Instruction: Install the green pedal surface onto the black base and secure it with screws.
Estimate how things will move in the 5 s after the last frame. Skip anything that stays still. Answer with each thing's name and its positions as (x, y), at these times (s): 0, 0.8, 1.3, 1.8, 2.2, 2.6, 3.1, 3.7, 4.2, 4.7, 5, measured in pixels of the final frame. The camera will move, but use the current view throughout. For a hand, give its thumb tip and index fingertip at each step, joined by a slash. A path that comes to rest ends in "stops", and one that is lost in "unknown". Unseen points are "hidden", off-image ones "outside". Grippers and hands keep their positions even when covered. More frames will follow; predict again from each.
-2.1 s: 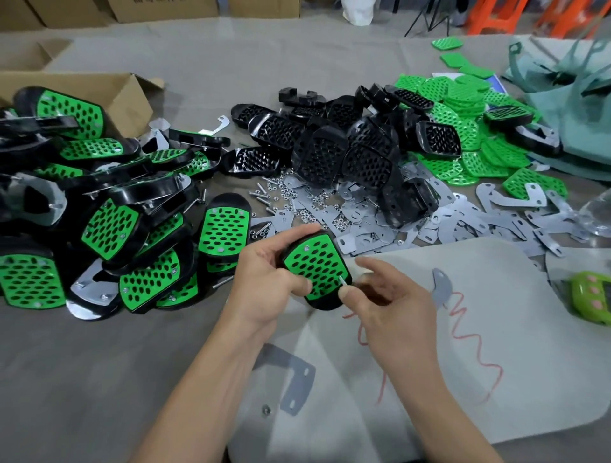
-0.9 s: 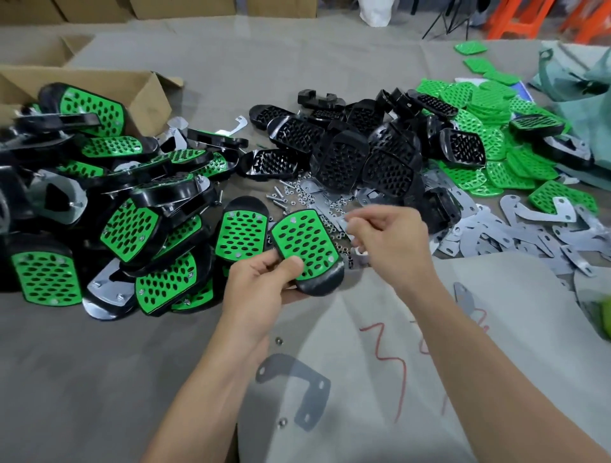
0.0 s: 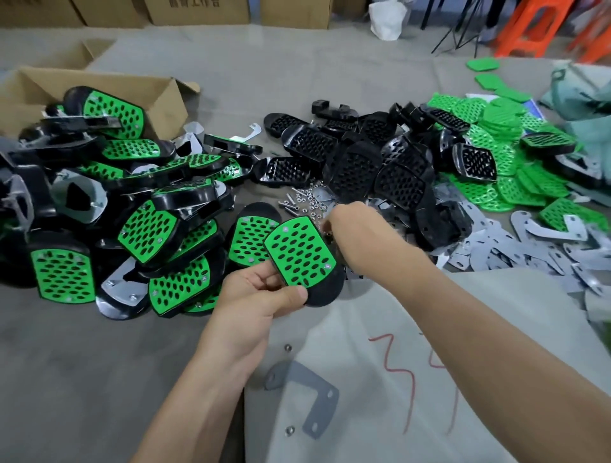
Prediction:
black pedal base with green perforated surface: (304, 260) (333, 273) (350, 277) (352, 276) (366, 279) (372, 271) (383, 275) (372, 258) (382, 272) (377, 271) (372, 277)
small silver screw: (327, 266) (355, 279) hidden hidden hidden hidden hidden hidden (410, 287) hidden hidden
small silver screw: hidden hidden hidden hidden (362, 310) (368, 302) hidden hidden hidden (380, 302) hidden
left hand: (304, 296)/(307, 262) (326, 299)/(338, 273) (352, 318)/(362, 281) (358, 325)/(367, 288) (357, 318)/(375, 281) (354, 307)/(373, 293) (360, 312)/(377, 283) (365, 297)/(380, 272) (368, 311)/(384, 280) (381, 302)/(379, 270) (367, 306)/(376, 274)
right hand: (343, 240)/(332, 239) (403, 318)/(387, 304) (361, 287)/(364, 289) (357, 313)/(358, 308) (366, 319)/(371, 315) (374, 307)/(374, 312) (382, 318)/(384, 327) (369, 289)/(381, 295) (379, 291)/(373, 266) (379, 283)/(369, 262) (385, 291)/(370, 265)

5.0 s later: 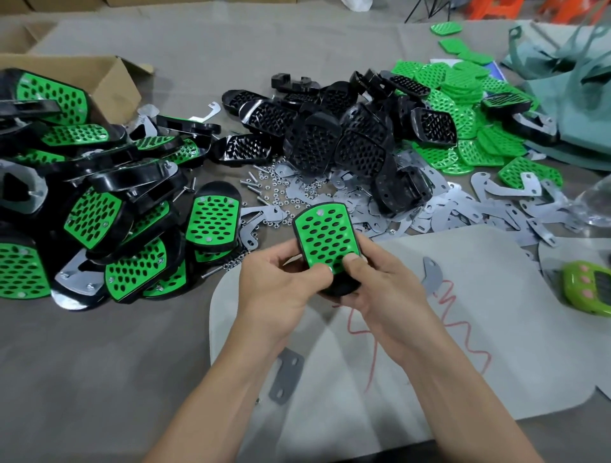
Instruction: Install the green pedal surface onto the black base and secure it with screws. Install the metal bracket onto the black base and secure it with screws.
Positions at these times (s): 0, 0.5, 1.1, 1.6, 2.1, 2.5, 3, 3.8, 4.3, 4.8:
black pedal base with green perforated surface: (328, 244) (334, 244) (327, 234) (326, 244) (326, 238) (328, 244) (328, 247) (356, 235) (335, 280) (344, 276)
gray hook-shaped metal bracket: (432, 277) (432, 277) (432, 277) (432, 277) (432, 277) (432, 277) (432, 277) (432, 277) (432, 277) (416, 299)
left hand: (324, 273)/(332, 241) (332, 274)/(333, 239) (326, 265)/(324, 235) (327, 275)/(325, 244) (324, 270)/(327, 237) (325, 275)/(326, 239) (319, 266)/(325, 238) (329, 245)/(333, 230) (315, 268)/(321, 246) (337, 297)/(335, 240)
right hand: (343, 257)/(326, 233) (348, 261)/(339, 236) (344, 249)/(333, 223) (338, 259)/(332, 250) (340, 252)/(331, 242) (337, 258)/(328, 244) (336, 264)/(333, 254) (363, 263)/(360, 254) (376, 308)/(345, 285) (398, 322)/(405, 295)

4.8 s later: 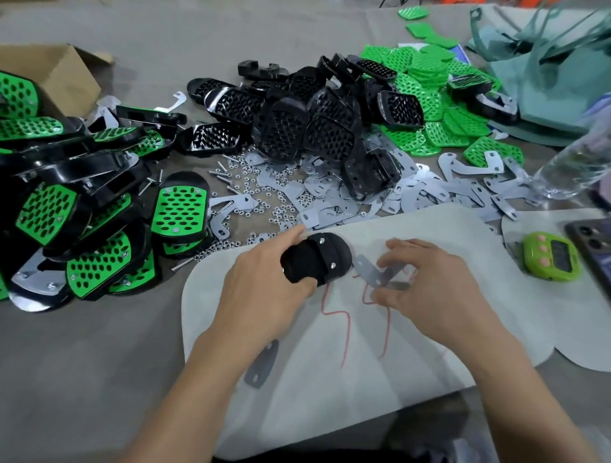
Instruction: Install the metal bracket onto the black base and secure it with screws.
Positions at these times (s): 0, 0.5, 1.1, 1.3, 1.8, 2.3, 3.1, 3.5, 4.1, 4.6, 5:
gray hook-shaped metal bracket: (380, 274) (364, 282) (393, 237) (369, 261) (313, 268) (308, 273) stops
left hand: (309, 280)/(305, 224) (313, 258)/(305, 223) (303, 249)/(305, 217) (331, 256)/(328, 225) (284, 264)/(284, 245) (281, 261)/(282, 260) (283, 262)/(291, 248) (291, 282)/(290, 266) (283, 271)/(283, 264) (279, 277)/(269, 267) (277, 276)/(277, 270)
right hand: (370, 300)/(376, 274) (361, 266)/(393, 278) (405, 240)/(409, 253) (392, 235)/(382, 244) (341, 233)/(356, 258) (331, 229)/(349, 253) (319, 235)/(353, 257) (332, 234)/(362, 260) (334, 244)/(349, 257) stops

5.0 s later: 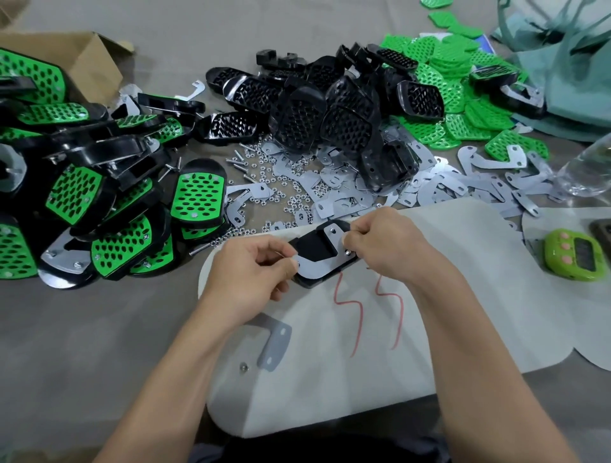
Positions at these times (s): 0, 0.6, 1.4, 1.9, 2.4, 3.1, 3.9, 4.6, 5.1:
black pedal base with green perforated surface: (320, 253) (320, 253) (328, 240) (328, 241) (330, 242) (322, 248) stops
gray hook-shaped metal bracket: (327, 264) (328, 262) (336, 246) (335, 248) (336, 252) (329, 253) (320, 255) stops
gray hook-shaped metal bracket: hidden hidden hidden (365, 207) (395, 188) (346, 232) (303, 219) (312, 226) (312, 229)
left hand: (291, 263)/(292, 258) (298, 270)/(302, 252) (323, 265)/(319, 264) (321, 267)/(326, 255) (331, 266)/(322, 252) (337, 243)/(360, 218) (286, 235)/(288, 222) (299, 234)/(305, 228) (297, 239)/(303, 227)
right hand: (352, 236)/(369, 248) (351, 239)/(357, 251) (385, 222)/(369, 221) (414, 199)/(380, 199) (418, 182)/(411, 183) (358, 224)/(348, 224) (334, 224)/(326, 205) (338, 235)/(332, 227) (334, 231)/(328, 223)

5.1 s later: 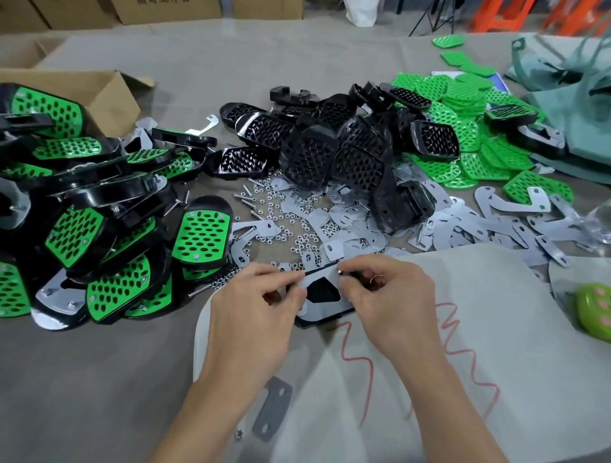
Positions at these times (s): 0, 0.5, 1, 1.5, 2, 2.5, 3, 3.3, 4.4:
gray hook-shaped metal bracket: (326, 309) (327, 311) (324, 311) (325, 313) (338, 309) (334, 311) (329, 311) (327, 310) (334, 314)
gray hook-shaped metal bracket: (319, 275) (316, 278) (313, 277) (313, 279) (333, 277) (322, 279) (323, 279) (321, 279) (332, 279)
left hand: (303, 286)/(310, 273) (311, 309)/(309, 275) (298, 308)/(303, 270) (310, 328)/(306, 275) (331, 318)/(329, 276) (331, 320)/(330, 277) (338, 323)/(323, 280) (341, 322)/(323, 280) (336, 313)/(334, 288)
right hand: (342, 278)/(336, 270) (344, 279)/(337, 272) (342, 279)/(329, 261) (342, 292)/(333, 268) (390, 243)/(385, 250) (377, 243)/(392, 253) (308, 226)/(303, 224) (304, 228)/(301, 232) (375, 295)/(371, 296)

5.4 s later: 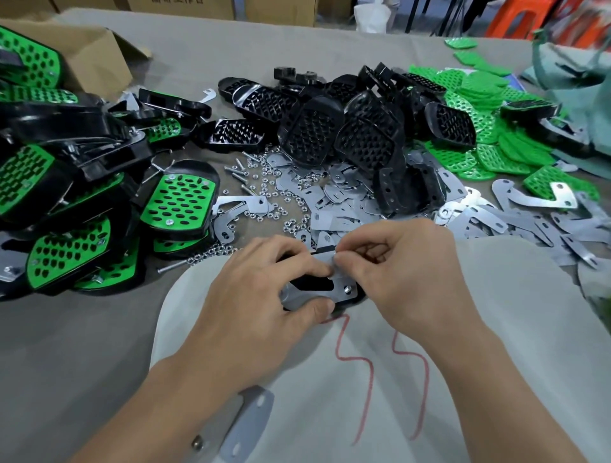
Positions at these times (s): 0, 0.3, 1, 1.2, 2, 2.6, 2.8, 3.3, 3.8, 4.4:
right hand: (339, 254)/(337, 252) (335, 257)/(340, 257) (340, 251)/(335, 235) (340, 252)/(343, 251) (331, 242)/(349, 266) (351, 246)/(332, 258) (364, 237)/(342, 254) (372, 231)/(354, 260) (353, 251)/(332, 253) (348, 254)/(332, 254)

